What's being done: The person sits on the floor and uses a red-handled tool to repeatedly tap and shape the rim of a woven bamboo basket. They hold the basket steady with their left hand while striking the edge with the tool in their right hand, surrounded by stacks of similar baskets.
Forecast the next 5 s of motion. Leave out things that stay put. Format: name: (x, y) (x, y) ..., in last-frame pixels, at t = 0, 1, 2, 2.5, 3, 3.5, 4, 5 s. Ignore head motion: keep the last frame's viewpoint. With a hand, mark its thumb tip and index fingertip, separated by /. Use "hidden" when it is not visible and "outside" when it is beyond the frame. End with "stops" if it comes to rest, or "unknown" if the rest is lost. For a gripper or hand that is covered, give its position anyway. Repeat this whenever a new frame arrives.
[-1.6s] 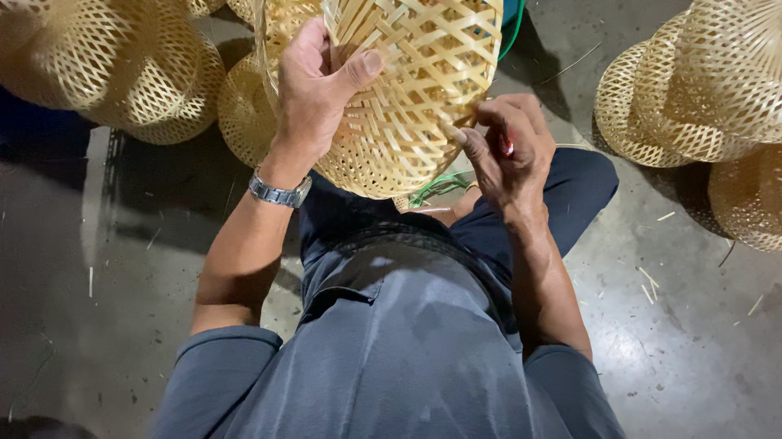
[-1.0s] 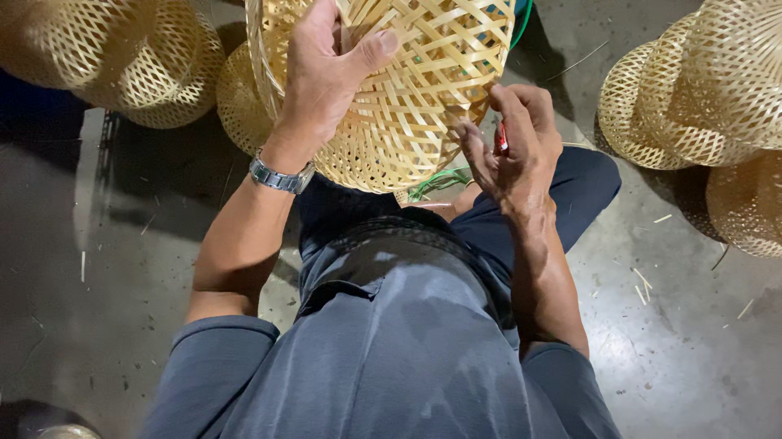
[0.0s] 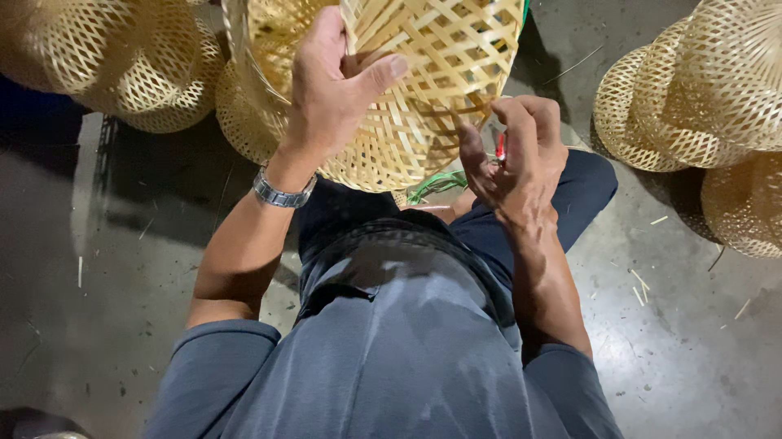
woven bamboo basket: (379, 67) (365, 62) (393, 65) (382, 55) (377, 53) (371, 48) (365, 44) (356, 43)
red-handled knife: (501, 149) (481, 148) (492, 156) (505, 123) (503, 136) (502, 132) (502, 128) (498, 127)
left hand: (400, 65)/(378, 29) (383, 53)/(367, 62) (351, 51)/(332, 52) (354, 54)/(340, 37) (365, 62)/(339, 37) (370, 62)/(343, 38) (399, 80)/(361, 38) (381, 73)/(346, 36)
right hand: (462, 123)/(495, 101) (462, 129)/(480, 111) (448, 149)/(486, 87) (503, 133)/(506, 102) (484, 137)/(521, 68) (489, 140)/(532, 60) (489, 141)/(539, 45) (481, 132)/(528, 55)

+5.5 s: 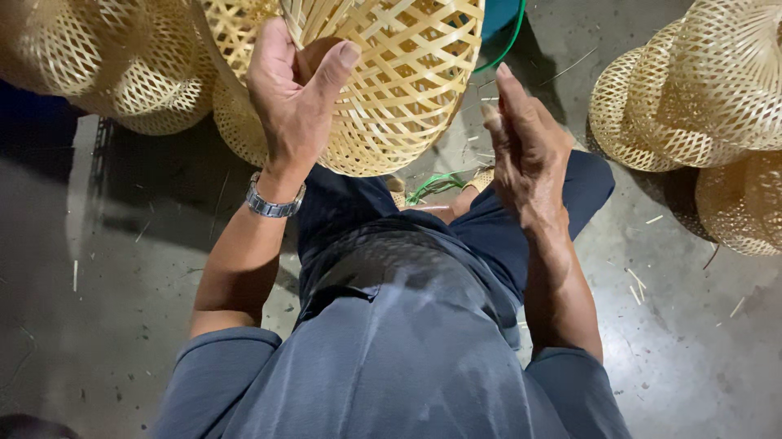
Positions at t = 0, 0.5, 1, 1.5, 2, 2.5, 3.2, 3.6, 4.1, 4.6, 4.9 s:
woven bamboo basket: (354, 59) (351, 48) (341, 39) (334, 38) (325, 40) (322, 38) (331, 39) (356, 48) (350, 35) (338, 33) (330, 32)
red-handled knife: (506, 128) (503, 122) (504, 118) (500, 113) (496, 111) (492, 113) (509, 104) (499, 115) (492, 108) (489, 107) (482, 105)
left hand: (348, 56)/(322, 55) (353, 57)/(321, 54) (371, 68)/(331, 25) (377, 76)/(329, 35) (376, 80)/(324, 31) (383, 85)/(340, 44) (339, 54)/(306, 35) (304, 49)/(301, 26) (362, 69)/(328, 31) (382, 84)/(336, 45) (396, 90)/(342, 49)
right hand: (487, 111)/(503, 66) (482, 126)/(533, 48) (486, 128)/(539, 35) (484, 122)/(535, 31) (478, 125)/(529, 27) (470, 128)/(526, 19) (488, 117)/(535, 32) (486, 129)/(518, 51) (477, 115)/(520, 41) (467, 114)/(512, 42) (461, 115)/(514, 37)

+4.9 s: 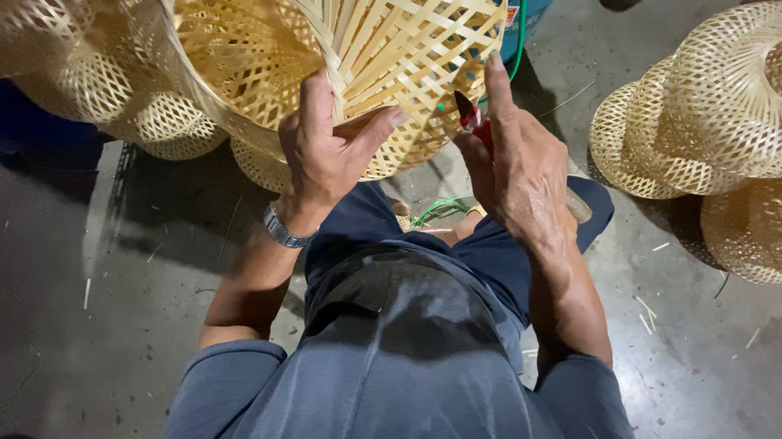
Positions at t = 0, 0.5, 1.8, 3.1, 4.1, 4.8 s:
woven bamboo basket: (342, 61) (331, 69) (346, 69) (405, 92) (423, 92) (423, 91)
red-handled knife: (479, 127) (488, 165) (465, 128) (523, 153) (484, 158) (482, 159)
left hand: (400, 113)/(352, 76) (399, 109)/(354, 67) (406, 97)/(360, 57) (357, 76)/(342, 86) (358, 59)/(367, 66) (355, 59)/(364, 73)
right hand: (460, 135)/(506, 67) (440, 148)/(434, 111) (448, 138)/(482, 79) (514, 155)/(537, 118) (470, 161)/(513, 97) (466, 157)/(491, 99)

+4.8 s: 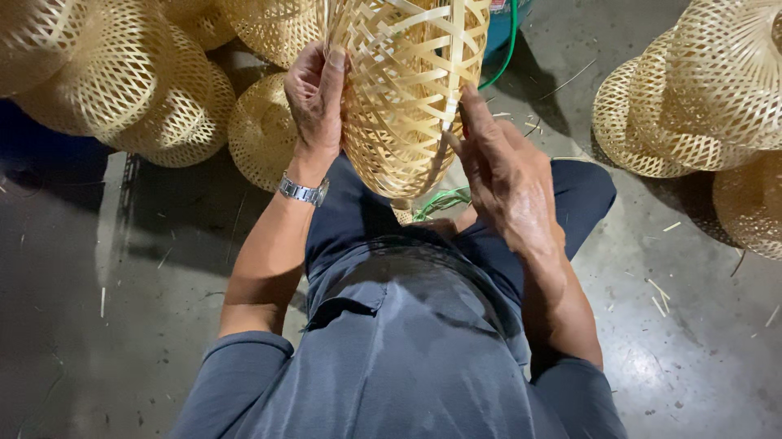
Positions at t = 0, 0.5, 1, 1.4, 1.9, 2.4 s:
woven bamboo basket: (409, 83) (399, 89) (401, 93) (402, 95) (402, 95) (393, 90)
red-handled knife: (469, 146) (493, 134) (483, 151) (484, 150) (481, 146) (491, 143)
left hand: (338, 56)/(349, 69) (330, 57)/(337, 75) (337, 56)/(349, 42) (341, 61)/(350, 45) (340, 68)/(349, 49) (343, 59)/(337, 73)
right hand: (455, 146)/(473, 84) (476, 148)/(497, 87) (465, 165)/(495, 79) (469, 163)/(492, 76) (470, 160)/(485, 77) (470, 139)/(476, 97)

